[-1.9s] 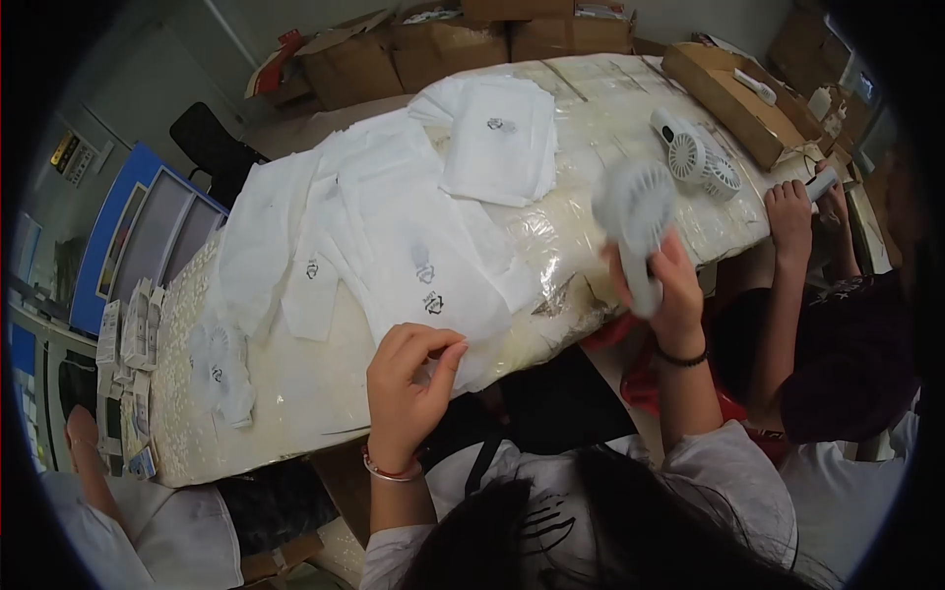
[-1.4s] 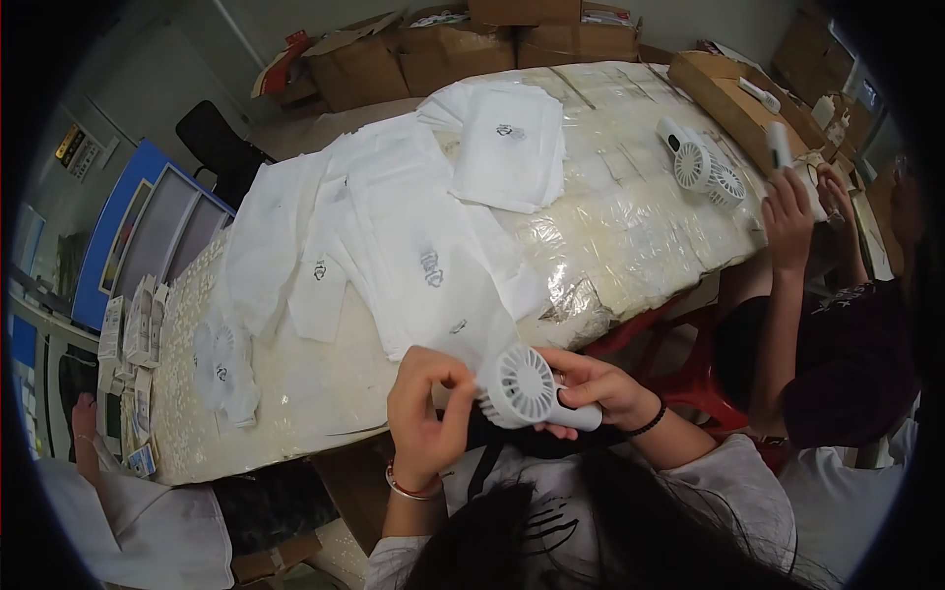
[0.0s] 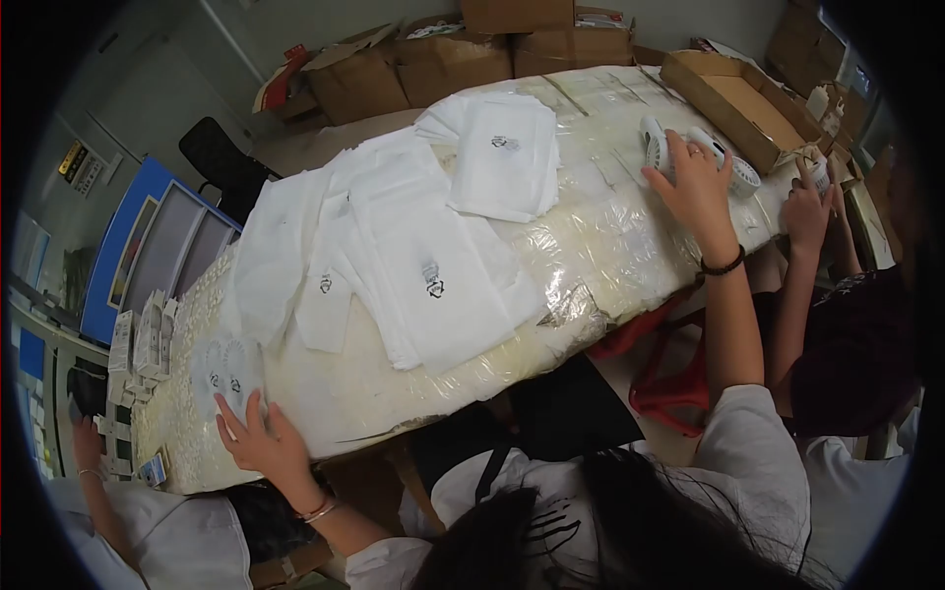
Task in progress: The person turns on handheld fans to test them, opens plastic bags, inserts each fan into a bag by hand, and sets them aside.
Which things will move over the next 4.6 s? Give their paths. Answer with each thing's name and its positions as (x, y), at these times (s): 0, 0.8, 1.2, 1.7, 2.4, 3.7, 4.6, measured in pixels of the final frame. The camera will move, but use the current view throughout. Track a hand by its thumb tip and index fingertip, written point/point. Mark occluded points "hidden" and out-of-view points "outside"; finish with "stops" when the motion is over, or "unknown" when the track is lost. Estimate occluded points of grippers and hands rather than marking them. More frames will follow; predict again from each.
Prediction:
white handheld fan: (657, 150) (601, 225) (593, 223) (606, 234) (529, 400) (456, 320) (245, 372)
white handheld fan: (677, 183) (677, 183) (677, 183) (677, 183) (677, 183) (677, 183) (576, 271)
translucent white plastic bag: (440, 283) (452, 311) (455, 316) (453, 312) (480, 320) (457, 328) (246, 376)
left hand: (265, 415)/(253, 400) (479, 383)/(479, 357) (483, 373)/(475, 367) (473, 367)/(469, 366) (494, 366)/(486, 364) (491, 418)/(474, 423) (397, 369)/(384, 342)
right hand: (650, 172)/(676, 137) (587, 254)/(584, 217) (586, 258)/(576, 223) (598, 259)/(584, 230) (566, 397)/(542, 379) (535, 443)/(495, 372) (612, 262)/(575, 231)

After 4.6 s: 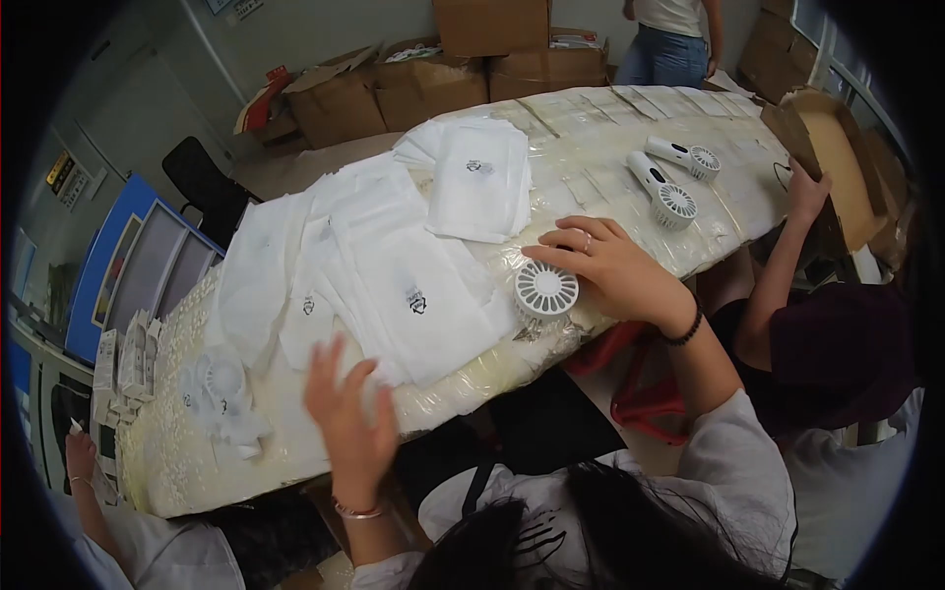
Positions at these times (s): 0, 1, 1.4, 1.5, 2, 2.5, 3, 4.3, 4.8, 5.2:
white handheld fan: (548, 286) (579, 233) (572, 248) (574, 275) (503, 410) (471, 393) (447, 369) (219, 387) (219, 387) hidden
white handheld fan: (664, 193) (664, 193) (664, 193) (664, 193) (664, 193) (664, 193) (664, 193) (565, 246) (551, 233) (553, 235)
translucent white plastic bag: (421, 299) (432, 322) (428, 318) (426, 321) (456, 337) (449, 379) (447, 354) (223, 392) (223, 392) hidden
left hand: (381, 387)/(367, 360) (451, 392)/(445, 376) (444, 374)/(439, 373) (435, 372)/(431, 371) (465, 388)/(464, 385) (495, 416)/(495, 413) (512, 439)/(507, 425) (461, 390)/(467, 368) (458, 392)/(455, 371) (459, 388)/(451, 377)
right hand: (583, 277)/(547, 250) (567, 274)/(578, 226) (563, 283)/(575, 243) (575, 316)/(578, 272) (544, 423)/(487, 378) (514, 411)/(495, 353) (527, 436)/(483, 387) (534, 281)/(553, 206) (550, 268)/(546, 239) (556, 270)/(548, 236)

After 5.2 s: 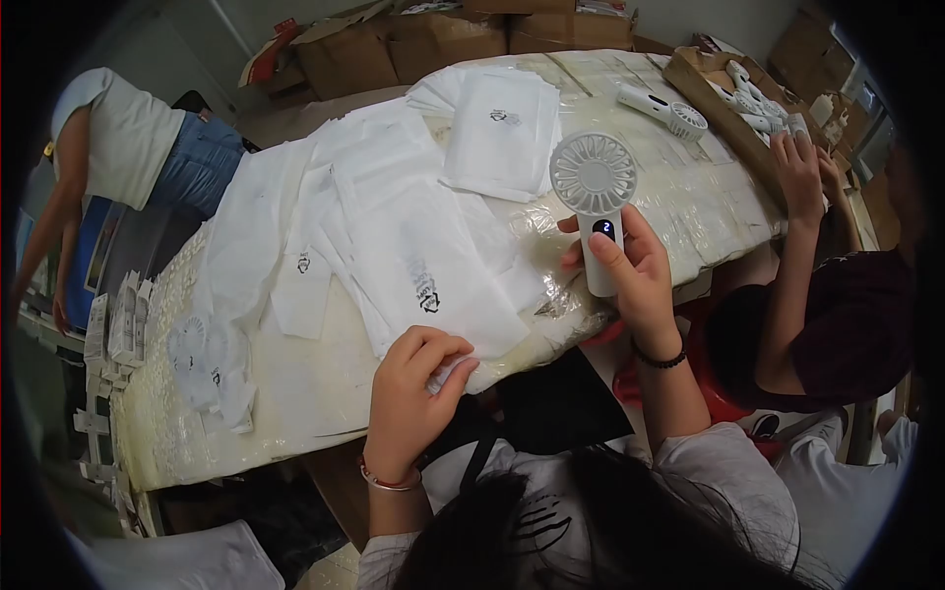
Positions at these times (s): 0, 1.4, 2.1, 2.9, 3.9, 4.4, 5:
white handheld fan: (595, 199) (508, 371) (524, 351) (520, 336) (241, 350) stops
white handheld fan: (669, 114) (669, 114) (669, 114) (669, 114) (678, 170) (676, 212) (616, 211)
translucent white plastic bag: (434, 292) (467, 330) (469, 286) (500, 309) (241, 356) stops
left hand: (470, 364)/(462, 350) (522, 399)/(527, 386) (515, 361)/(442, 320) (552, 381)/(542, 342) (394, 384)/(375, 351) (457, 373)/(463, 347) (457, 364)/(452, 353)
right hand: (593, 239)/(583, 199) (562, 365)/(527, 308) (563, 334)/(532, 310) (594, 299)/(551, 271) (685, 144)/(724, 137) (683, 239)/(689, 215) (601, 249)/(610, 210)

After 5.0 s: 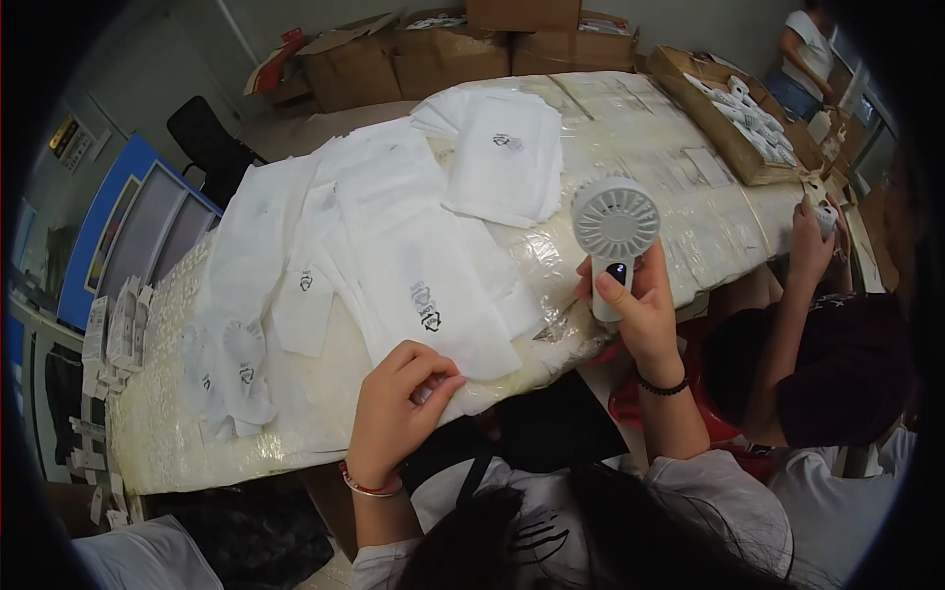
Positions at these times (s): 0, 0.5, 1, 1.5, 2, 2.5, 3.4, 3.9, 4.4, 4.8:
white handheld fan: (614, 240) (590, 324) (515, 402) (504, 357) (367, 337) (233, 365) (222, 375) stops
white handheld fan: hidden hidden (692, 197) (692, 197) (692, 197) (691, 205) (633, 225) (622, 229) (597, 340) (521, 431)
translucent white plastic bag: (436, 310) (423, 309) (453, 332) (472, 334) (367, 342) (233, 368) (222, 378) stops
translucent white plastic bag: hidden hidden hidden hidden hidden (431, 297) (443, 314) (441, 317) (430, 311) (464, 337)
left hand: (457, 386)/(451, 375) (440, 367)/(437, 361) (447, 410)/(439, 409) (535, 436)/(550, 421) (394, 417)/(400, 416) (263, 423)/(270, 416) (478, 400)/(482, 368) (474, 387)/(467, 375) (445, 366)/(440, 362) (464, 401)/(456, 396)
right hand: (599, 277)/(608, 238) (620, 338)/(583, 259) (539, 400)/(502, 356) (566, 349)/(534, 310) (569, 393)/(545, 362) (712, 200)/(666, 157) (612, 260)/(611, 217) (596, 264)/(596, 225) (626, 368)/(566, 310) (547, 434)/(494, 379)

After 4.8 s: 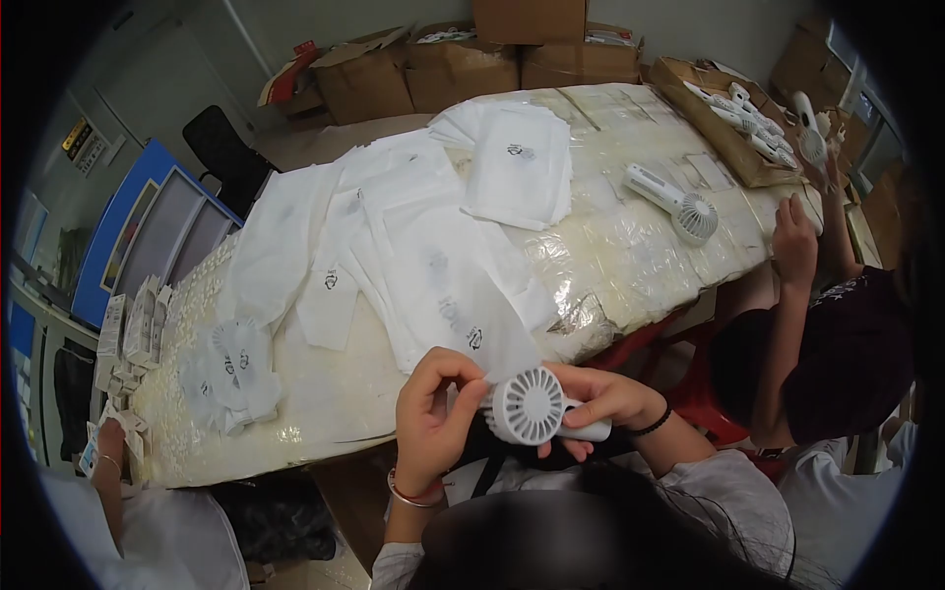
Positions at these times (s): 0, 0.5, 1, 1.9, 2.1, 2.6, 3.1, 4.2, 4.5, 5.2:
white handheld fan: (539, 409) (533, 379) (540, 338) (245, 363) stops
white handheld fan: (676, 206) (676, 206) (676, 206) (670, 182) (647, 229) (611, 226) (629, 222) (551, 379) (536, 380) (306, 368)
translucent white plastic bag: (484, 327) (470, 346) (532, 336) (245, 364) stops
translucent white plastic bag: hidden hidden hidden (462, 315) (462, 315) (461, 321) (460, 320) (488, 302) (476, 347) (306, 371)
left hand: (485, 386)/(478, 381) (536, 392)/(546, 372) (553, 422)/(569, 397) (274, 408)/(273, 384) (316, 395)/(319, 374) (492, 399)/(487, 376) (493, 384)/(484, 377) (521, 398)/(526, 392) (554, 410)/(563, 405) (329, 419)/(330, 414)
right hand: (562, 418)/(511, 369) (563, 379)/(544, 328) (578, 387)/(534, 340) (699, 204)/(725, 183) (666, 266)/(676, 235) (600, 261)/(598, 228) (608, 256)/(612, 217) (571, 372)/(541, 337) (580, 372)/(559, 322) (685, 224)/(705, 182)

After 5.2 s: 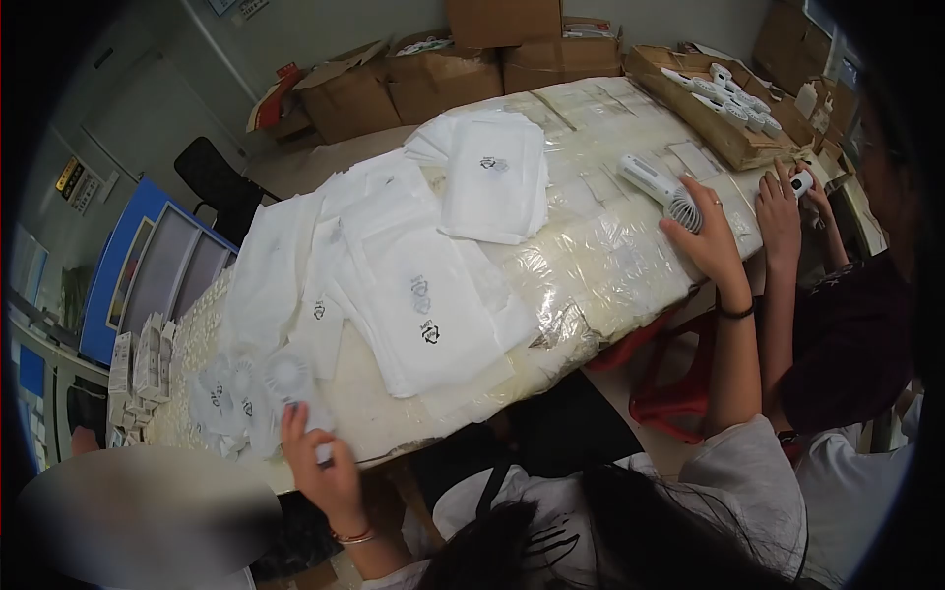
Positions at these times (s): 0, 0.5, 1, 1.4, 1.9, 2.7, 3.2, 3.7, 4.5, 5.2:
white handheld fan: (300, 398) (257, 395) stops
white handheld fan: (667, 196) (615, 204) (608, 212) (615, 212) (619, 210) (632, 258) (525, 415) (521, 406) (505, 392) (456, 440)
translucent white plastic bag: (300, 401) (259, 401) stops
translucent white plastic bag: (436, 324) (436, 324) (436, 324) (436, 324) (435, 329) (431, 326) (477, 340) (462, 344) (436, 377) (442, 392)
left hand: (327, 443)/(326, 440) (314, 430)/(315, 412) (475, 399)/(475, 358) (475, 396)/(475, 357) (433, 402)/(434, 376) (430, 381)/(426, 376) (474, 398)/(469, 395) (479, 420)/(473, 415) (524, 436)/(535, 426) (526, 438)/(497, 426)
right hand: (670, 220)/(687, 173) (611, 229)/(629, 173) (596, 252)/(603, 194) (609, 246)/(608, 197) (610, 241)/(619, 184) (629, 289)/(641, 241) (547, 440)/(515, 383) (552, 421)/(516, 365) (537, 403)/(530, 338) (540, 457)/(494, 378)

